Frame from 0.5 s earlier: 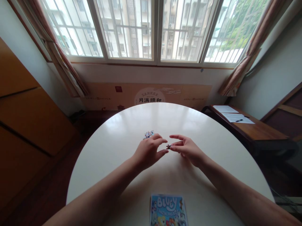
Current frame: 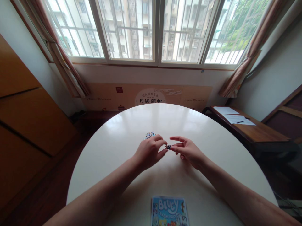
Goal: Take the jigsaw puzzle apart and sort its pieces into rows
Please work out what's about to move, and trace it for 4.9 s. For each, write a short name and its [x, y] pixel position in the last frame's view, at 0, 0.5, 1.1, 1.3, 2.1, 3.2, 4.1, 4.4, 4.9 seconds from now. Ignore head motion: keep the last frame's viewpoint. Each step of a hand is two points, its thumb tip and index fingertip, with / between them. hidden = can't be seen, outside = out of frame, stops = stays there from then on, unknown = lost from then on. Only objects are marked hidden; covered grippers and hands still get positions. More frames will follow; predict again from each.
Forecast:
pile of jigsaw pieces: [150, 135] [150, 135] [150, 135] [150, 135] [142, 142] [154, 140] [151, 143] [157, 142] [152, 143]
single jigsaw piece: [169, 147] [170, 146] [165, 151] [162, 148] hidden hidden hidden hidden hidden
single jigsaw piece: [167, 146] [160, 141] hidden hidden hidden hidden hidden hidden hidden
left hand: [166, 149]/[167, 146] [158, 144]/[159, 141] [145, 130]/[148, 126] [139, 125]/[141, 122] unknown
right hand: [170, 148]/[169, 140] [171, 146]/[171, 138] [169, 151]/[166, 150] [165, 147]/[163, 146] [147, 146]/[147, 130] [161, 147]/[162, 136] [154, 152]/[156, 138] [163, 145]/[166, 134] [156, 156]/[153, 141]

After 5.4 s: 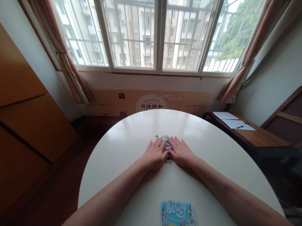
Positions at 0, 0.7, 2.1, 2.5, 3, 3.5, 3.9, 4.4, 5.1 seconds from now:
pile of jigsaw pieces: [167, 148] [163, 149] [163, 148] [165, 147] [168, 147] [162, 144] [156, 142] [153, 143] [163, 144]
left hand: [169, 151]/[166, 140] [162, 154]/[155, 137] [162, 156]/[155, 138] [161, 159]/[157, 138] [166, 154]/[161, 136] [154, 138]/[152, 132] [144, 131]/[146, 128] [148, 134]/[151, 134] [159, 142]/[160, 136]
right hand: [167, 150]/[169, 139] [164, 140]/[162, 136] [168, 145]/[169, 138] [169, 151]/[171, 137] [173, 149]/[173, 139] [162, 153]/[166, 137] [153, 149]/[155, 133] [157, 145]/[154, 138] unknown

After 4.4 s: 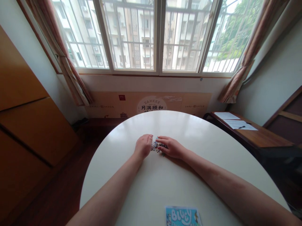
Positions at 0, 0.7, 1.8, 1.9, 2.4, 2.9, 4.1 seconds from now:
pile of jigsaw pieces: [156, 146] [165, 146] [155, 147] [157, 147] [153, 148] [139, 149] [125, 139]
left hand: [150, 136]/[153, 136] [161, 144]/[162, 138] [148, 155]/[148, 144] [148, 156]/[149, 145] [126, 139]/[127, 133] [96, 137]/[101, 133] [184, 198]/[186, 180]

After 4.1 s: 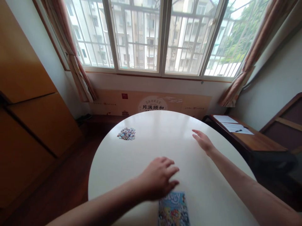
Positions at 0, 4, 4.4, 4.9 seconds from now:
left hand: [175, 183]/[177, 170] [166, 159]/[168, 163] [156, 151]/[160, 150] [158, 151]/[162, 151]

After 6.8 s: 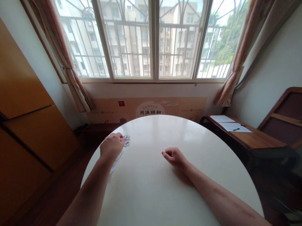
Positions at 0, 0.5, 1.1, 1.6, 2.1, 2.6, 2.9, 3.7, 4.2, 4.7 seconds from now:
pile of jigsaw pieces: [126, 141] [126, 141] [126, 141] [126, 141] [126, 141] [126, 141] [126, 141] [126, 141] [124, 142] [133, 145]
Bluey picture card: [115, 164] [109, 163] [136, 175] [173, 207] [174, 217] [173, 215] [173, 216] [173, 221] stops
left hand: [123, 140]/[122, 140] [113, 155]/[109, 153] [138, 163]/[132, 163] [173, 190]/[164, 182] [176, 205]/[163, 192] [174, 211]/[161, 196] [175, 216]/[161, 198] [120, 133]/[121, 138] [124, 136]/[123, 133] [136, 140]/[135, 138]
right hand: [163, 154]/[172, 157] [166, 153]/[175, 157] [166, 152]/[175, 156] [168, 148]/[176, 154] [168, 147]/[177, 153] stops

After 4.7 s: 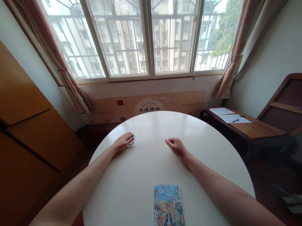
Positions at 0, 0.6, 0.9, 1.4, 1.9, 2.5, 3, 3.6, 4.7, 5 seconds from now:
pile of jigsaw pieces: [131, 142] [162, 157] [166, 159] [165, 161] [169, 162] [166, 165] stops
left hand: [134, 138]/[134, 135] [162, 148]/[162, 145] [166, 150]/[166, 147] [161, 146]/[161, 142] [170, 158]/[171, 149] [162, 150]/[163, 146] [158, 149]/[161, 150] [155, 166]/[155, 164] [143, 142]/[143, 142] [141, 141]/[141, 140]
right hand: [166, 141]/[173, 145] [168, 138]/[174, 144] [170, 136]/[176, 143] [169, 137]/[173, 145] [173, 141]/[169, 140] [176, 152]/[172, 151] [176, 152]/[172, 155] [175, 147]/[171, 148] stops

